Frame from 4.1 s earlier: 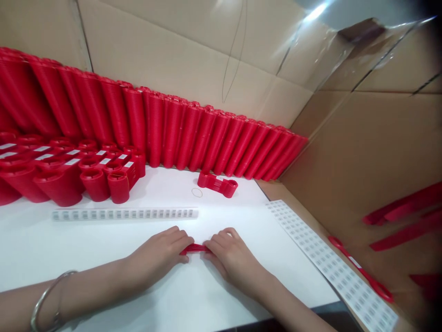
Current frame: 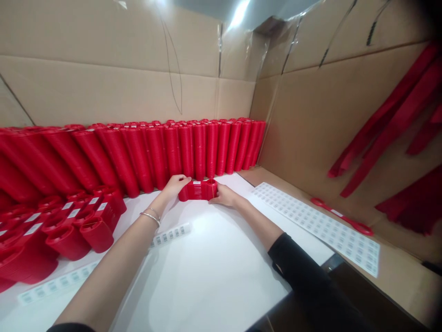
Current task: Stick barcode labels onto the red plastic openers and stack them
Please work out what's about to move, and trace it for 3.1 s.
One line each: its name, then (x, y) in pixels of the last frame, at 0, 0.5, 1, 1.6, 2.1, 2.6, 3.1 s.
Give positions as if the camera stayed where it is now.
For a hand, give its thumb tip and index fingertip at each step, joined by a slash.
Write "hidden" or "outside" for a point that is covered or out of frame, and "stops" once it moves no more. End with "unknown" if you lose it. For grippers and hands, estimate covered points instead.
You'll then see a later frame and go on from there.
stack of labelled red openers: (198, 191) (198, 192) (199, 192) (193, 203) (195, 205) stops
right hand: (210, 203)/(206, 186) (213, 205)/(206, 183) (212, 205)/(207, 187) (190, 212)/(190, 196) (196, 195)/(193, 198) (198, 194)/(196, 197) (199, 195)/(199, 201)

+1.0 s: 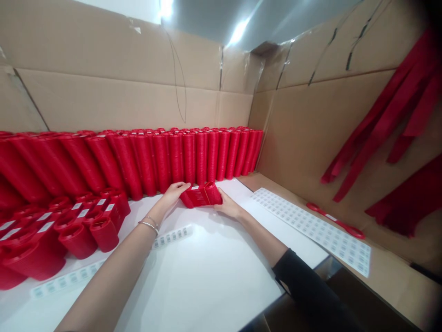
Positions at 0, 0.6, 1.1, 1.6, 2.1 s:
stack of labelled red openers: (201, 196) (196, 205) (198, 207) stops
right hand: (214, 207)/(209, 191) (193, 213)/(193, 199) (199, 198)/(196, 201) (201, 197)/(199, 200) (202, 198)/(202, 203)

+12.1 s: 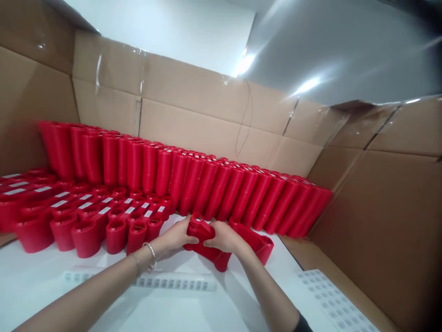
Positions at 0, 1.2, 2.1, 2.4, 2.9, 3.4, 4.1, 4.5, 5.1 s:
thin stack of red openers: hidden hidden hidden hidden hidden hidden hidden (210, 226) (210, 251)
left hand: (197, 241)/(201, 223) (197, 237)/(200, 216) (196, 246)/(199, 234) (194, 242)/(197, 233) (194, 243)/(199, 232) (193, 241)/(198, 230) (193, 238)/(200, 222) (198, 228)/(203, 218) (206, 229)/(205, 224)
right hand: (204, 245)/(204, 238) (209, 236)/(208, 236) (226, 238)/(234, 247) (234, 242)/(230, 247) (228, 232)/(229, 239) (233, 237)/(241, 244) (221, 246)/(216, 234) (224, 238)/(219, 226) (224, 277)/(210, 270)

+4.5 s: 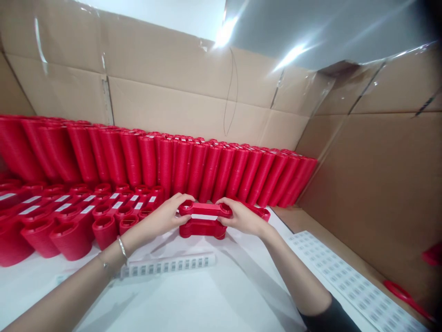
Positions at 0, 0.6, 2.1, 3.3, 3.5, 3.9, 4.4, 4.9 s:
thin stack of red openers: (204, 210) (206, 234) (216, 245) (215, 248) (221, 242) (220, 241) (213, 247) (212, 252)
barcode label: hidden hidden (220, 247) (214, 250) (220, 243) (217, 246) (210, 291) (206, 294)
left hand: (193, 214)/(197, 203) (200, 213)/(198, 209) (220, 241)/(214, 252) (205, 228)/(202, 217) (204, 226)/(204, 223) (198, 229)/(203, 227) (194, 265)/(196, 268) (203, 266)/(201, 280)
right hand: (219, 219)/(214, 209) (222, 255)/(209, 251) (233, 273)/(228, 270) (231, 278)/(225, 274) (233, 272)/(227, 268) (236, 265)/(227, 257) (236, 278)/(226, 271) (231, 281)/(221, 276)

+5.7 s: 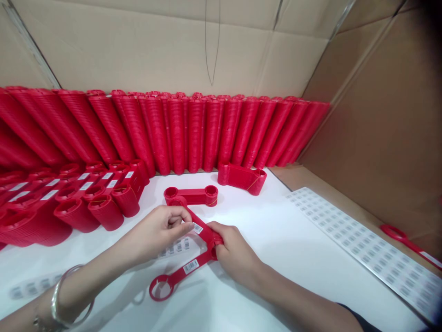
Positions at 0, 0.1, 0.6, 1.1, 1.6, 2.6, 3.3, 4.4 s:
thin stack of red openers: (198, 227) (197, 227) (197, 228) (196, 223) (201, 217) (194, 227) (195, 236) (195, 226)
narrow strip of barcode labels: (79, 275) (79, 275) (79, 275) (79, 275) (79, 275) (96, 271) (65, 277) (65, 277)
barcode label: (191, 267) (191, 266) (189, 272) (189, 268) (195, 262) (189, 277) (188, 284) (188, 276)
barcode label: (197, 228) (197, 229) (195, 225) (197, 223) (192, 235) (185, 261) (183, 266) (183, 259)
barcode label: hidden hidden hidden hidden hidden hidden (193, 234) (196, 226)
left hand: (198, 225)/(190, 235) (198, 224)/(190, 235) (199, 224)/(185, 224) (178, 201)/(176, 195) (169, 224)/(169, 234) (180, 250)/(183, 252) (194, 232)/(184, 240) (174, 202)/(175, 197)
right hand: (220, 248)/(204, 245) (220, 249)/(204, 245) (219, 248)/(205, 247) (220, 252)/(204, 247) (222, 247)/(207, 238) (214, 256)/(199, 253) (214, 257)/(189, 250) (218, 256)/(190, 240)

